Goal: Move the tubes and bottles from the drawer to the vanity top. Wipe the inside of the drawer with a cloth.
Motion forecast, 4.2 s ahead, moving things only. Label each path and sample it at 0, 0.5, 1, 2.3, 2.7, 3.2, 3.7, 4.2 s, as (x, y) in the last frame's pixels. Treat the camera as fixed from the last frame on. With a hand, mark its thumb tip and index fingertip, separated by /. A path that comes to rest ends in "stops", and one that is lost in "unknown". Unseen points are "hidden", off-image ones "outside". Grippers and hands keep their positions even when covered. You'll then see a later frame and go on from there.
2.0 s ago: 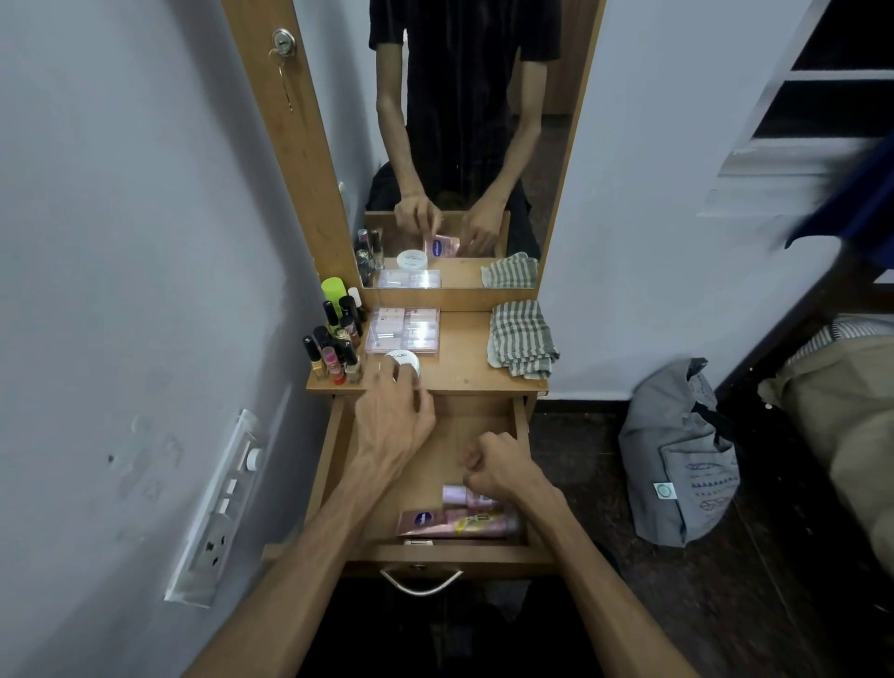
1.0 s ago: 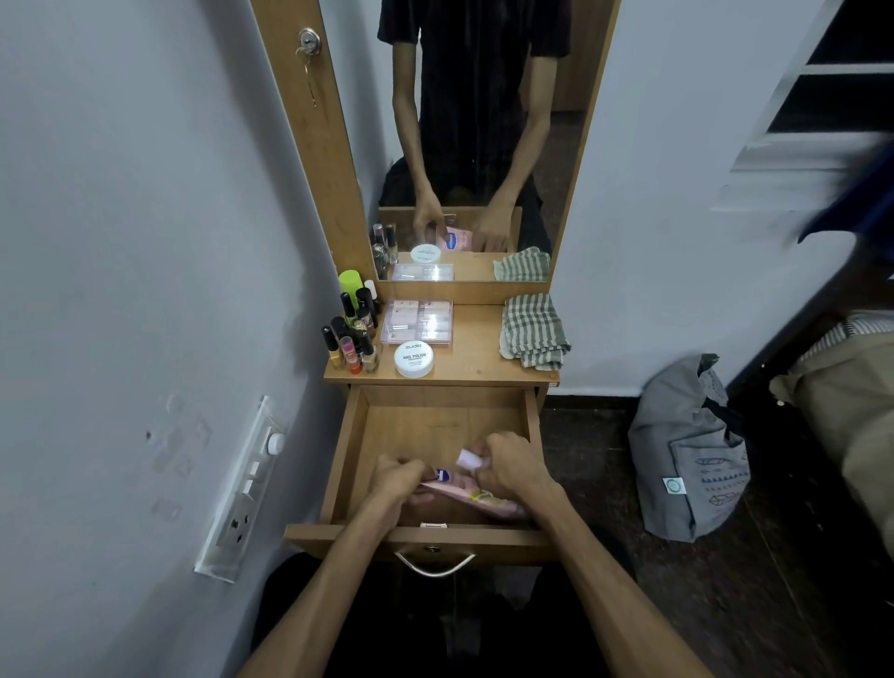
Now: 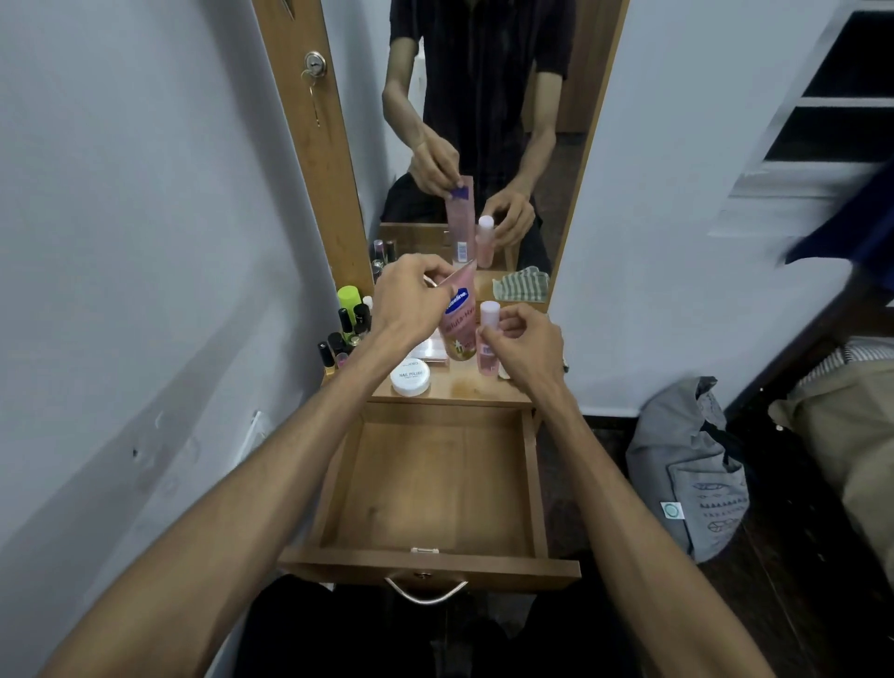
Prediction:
pink Vaseline tube: (460, 315) (467, 288) stops
green and white checked cloth: (506, 372) (506, 372) (506, 372) (549, 346) (561, 400) (517, 492) (457, 473) (421, 460)
left hand: (448, 285)/(456, 276) (459, 267)/(462, 254) (465, 266)/(472, 248) (451, 294)/(456, 289) (505, 389)/(508, 379) (494, 436)/(499, 427) (357, 456)/(362, 444) (346, 433)/(345, 421)
right hand: (481, 324)/(495, 321) (470, 327)/(481, 318) (467, 329)/(482, 311) (538, 362)/(541, 370) (543, 405)/(546, 397) (512, 436)/(514, 429) (481, 454)/(488, 446) (451, 449)/(463, 443)

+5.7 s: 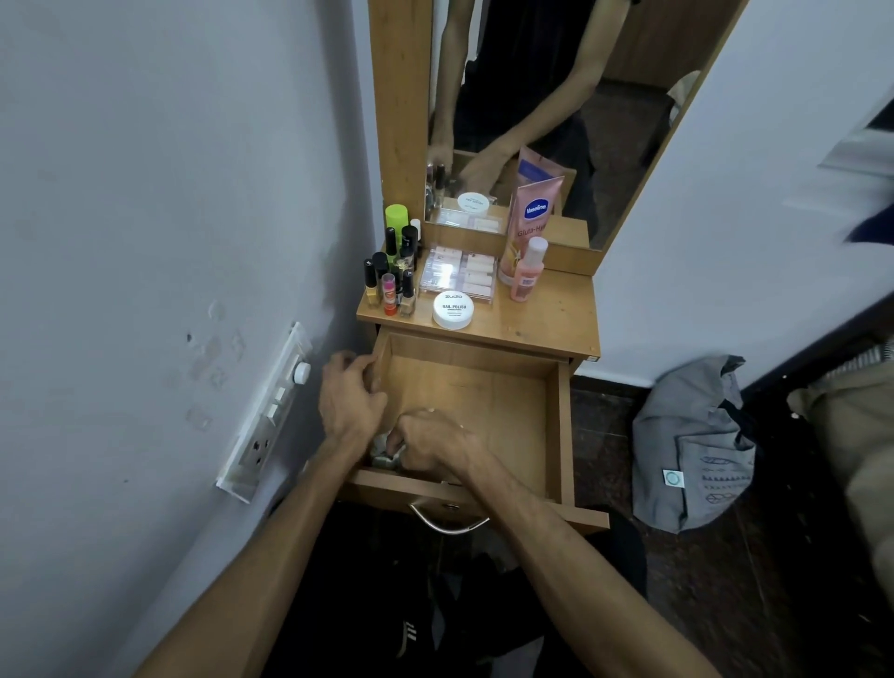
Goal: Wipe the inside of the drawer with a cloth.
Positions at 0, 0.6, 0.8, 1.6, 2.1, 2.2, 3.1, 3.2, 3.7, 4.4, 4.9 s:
green and white checked cloth: (387, 449) (505, 461) (528, 457) (544, 370) (563, 362) (559, 369) (567, 492) (564, 492) (488, 483) (392, 407) (393, 353)
left hand: (376, 386)/(373, 359) (484, 471)/(493, 462) (515, 477)/(521, 464) (497, 424)/(510, 407) (531, 407)/(539, 374) (535, 408)/(541, 372) (552, 484)/(557, 504) (560, 486)/(550, 504) (459, 471)/(482, 491) (368, 390)/(384, 392) (380, 358)/(400, 346)
right hand: (412, 455)/(402, 463) (494, 449)/(501, 446) (523, 457)/(526, 442) (498, 399)/(500, 393) (545, 393)/(535, 372) (556, 398)/(543, 366) (592, 491)/(565, 490) (590, 491)/(566, 493) (485, 491)/(492, 484) (391, 393)/(384, 397) (390, 374)/(403, 350)

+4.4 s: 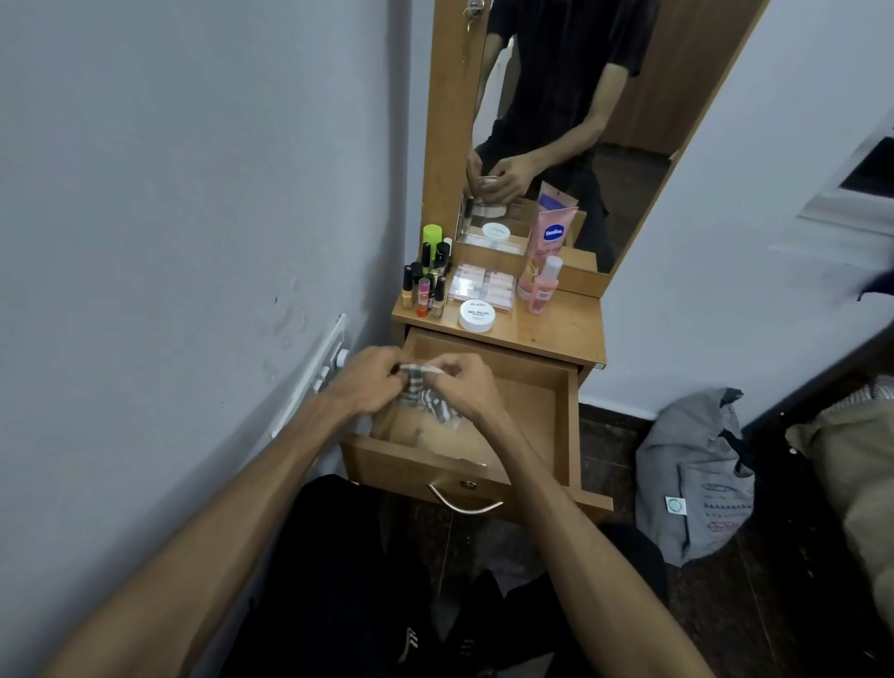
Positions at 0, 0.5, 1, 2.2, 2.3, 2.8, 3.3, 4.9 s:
green and white checked cloth: (423, 390) (422, 352) (414, 389) (394, 459) (420, 465) (571, 501) (634, 503) (589, 516)
left hand: (403, 374)/(416, 378) (411, 353)/(428, 345) (403, 370)/(420, 371) (390, 483)/(391, 466) (421, 490)/(418, 473) (578, 529)/(566, 507) (636, 520)/(628, 509) unknown
right hand: (424, 377)/(418, 379) (417, 371)/(430, 351) (414, 395)/(415, 386) (419, 453)/(391, 451) (440, 458)/(415, 461) (573, 490)/(562, 496) (646, 503)/(618, 500) (589, 513)/(586, 508)

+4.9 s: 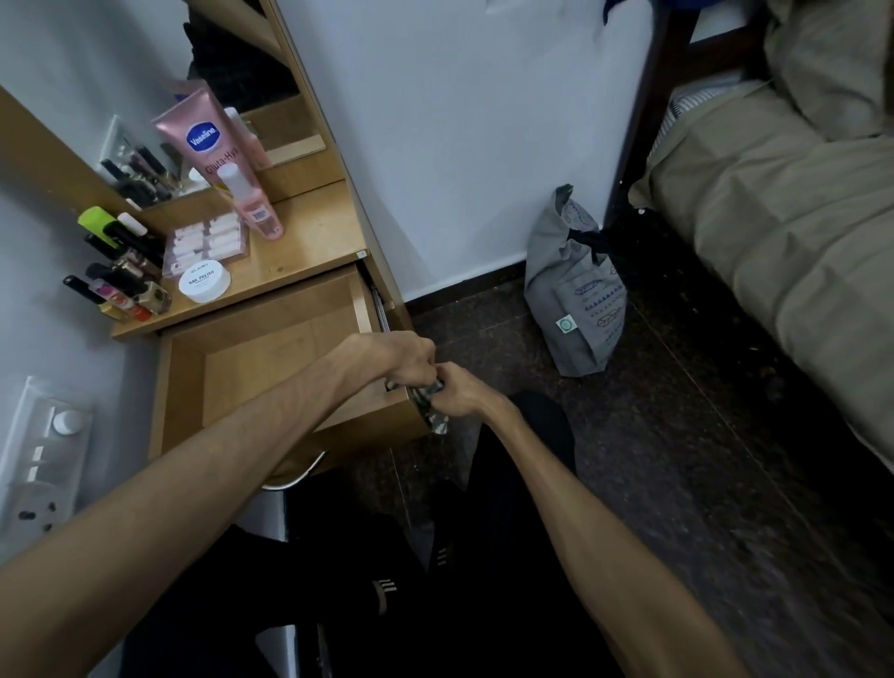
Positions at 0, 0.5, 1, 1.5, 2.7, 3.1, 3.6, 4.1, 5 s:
green and white checked cloth: (430, 401) (435, 418) (414, 391) (370, 385) (108, 509) (94, 528) (154, 519) (279, 450) (375, 431)
right hand: (431, 398)/(422, 397) (434, 408)/(433, 414) (408, 370)/(419, 399) (382, 377)/(387, 385) (94, 518)/(102, 510) (94, 540)/(73, 543) (154, 536)/(143, 529) (287, 473)/(295, 456) (401, 450)/(381, 438)

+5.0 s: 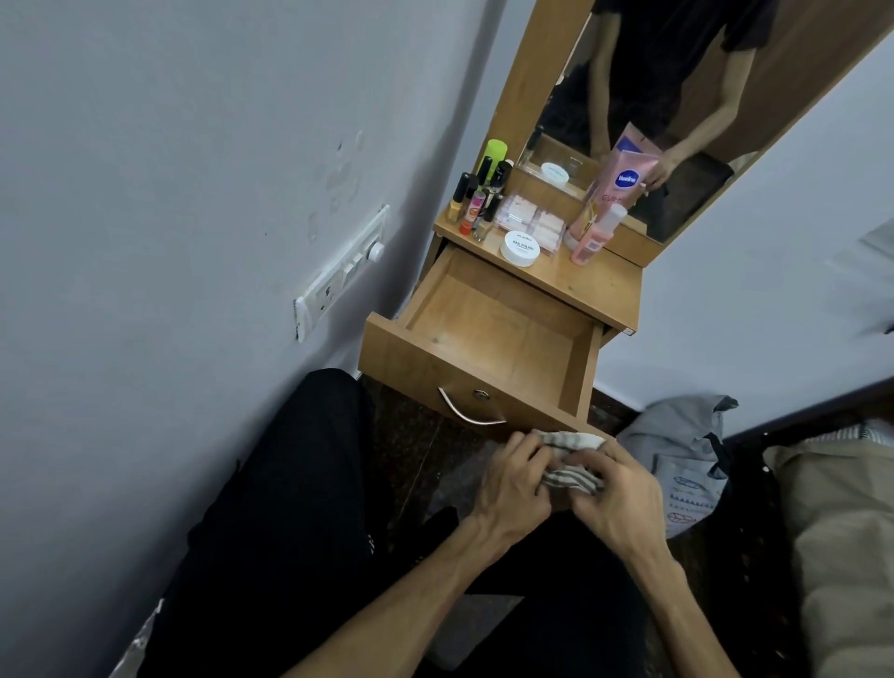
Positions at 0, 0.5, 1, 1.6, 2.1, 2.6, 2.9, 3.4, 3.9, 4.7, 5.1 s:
green and white checked cloth: (570, 461) (551, 464) (419, 397) (378, 384) (414, 336) (444, 318) (434, 337) (464, 331) (540, 340) (563, 337) (519, 360)
left hand: (540, 477)/(548, 469) (532, 467)/(532, 465) (429, 437)/(427, 438) (354, 376)/(362, 372) (389, 294)/(406, 288) (419, 302)/(429, 308) (407, 324)/(415, 331) (440, 306)/(454, 312) (534, 322)/(535, 306) (439, 282)/(445, 270) (432, 285)/(438, 267)
right hand: (572, 490)/(568, 470) (533, 482)/(542, 480) (428, 440)/(428, 432) (369, 385)/(369, 379) (417, 320)/(411, 332) (455, 316)/(453, 322) (446, 341)/(444, 350) (478, 338)/(471, 329) (553, 332)/(534, 336) (562, 349)/(577, 343) (519, 354)/(557, 336)

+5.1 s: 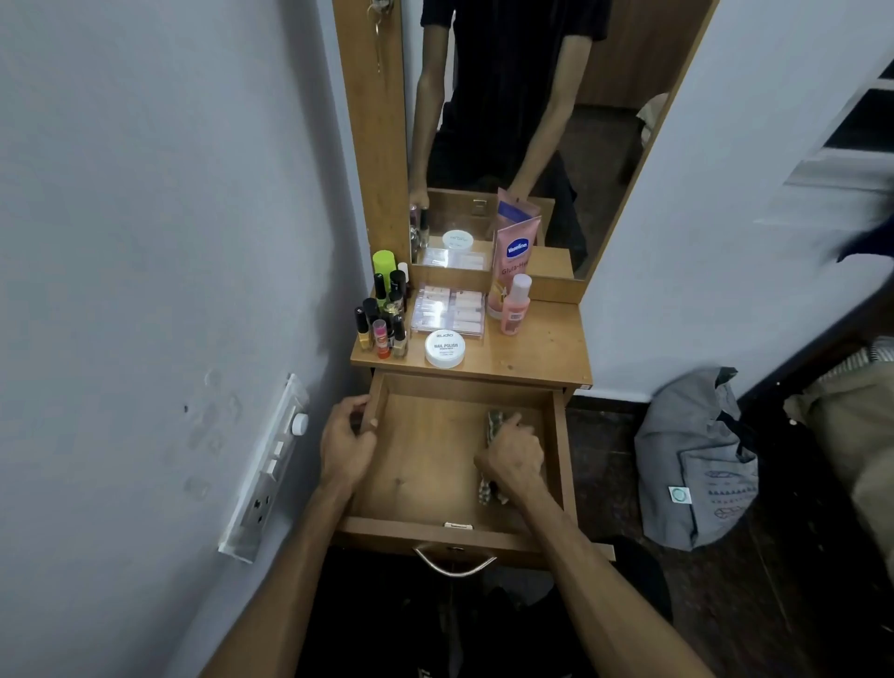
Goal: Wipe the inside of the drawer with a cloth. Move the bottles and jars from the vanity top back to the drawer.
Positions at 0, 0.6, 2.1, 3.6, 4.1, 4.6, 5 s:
green and white checked cloth: (490, 456) (395, 436) (632, 353) (554, 317) (566, 329) stops
left hand: (371, 424)/(371, 401) (371, 427)/(373, 400) (371, 426)/(368, 400) (396, 436)/(388, 407) (396, 444)/(388, 416) (398, 407)/(398, 392) (381, 350)/(375, 349)
right hand: (487, 451)/(519, 412) (389, 444)/(396, 423) (636, 353)/(629, 345) (540, 329)/(556, 302) (502, 435)/(494, 434) (492, 395)/(490, 393) (426, 340)/(432, 332)

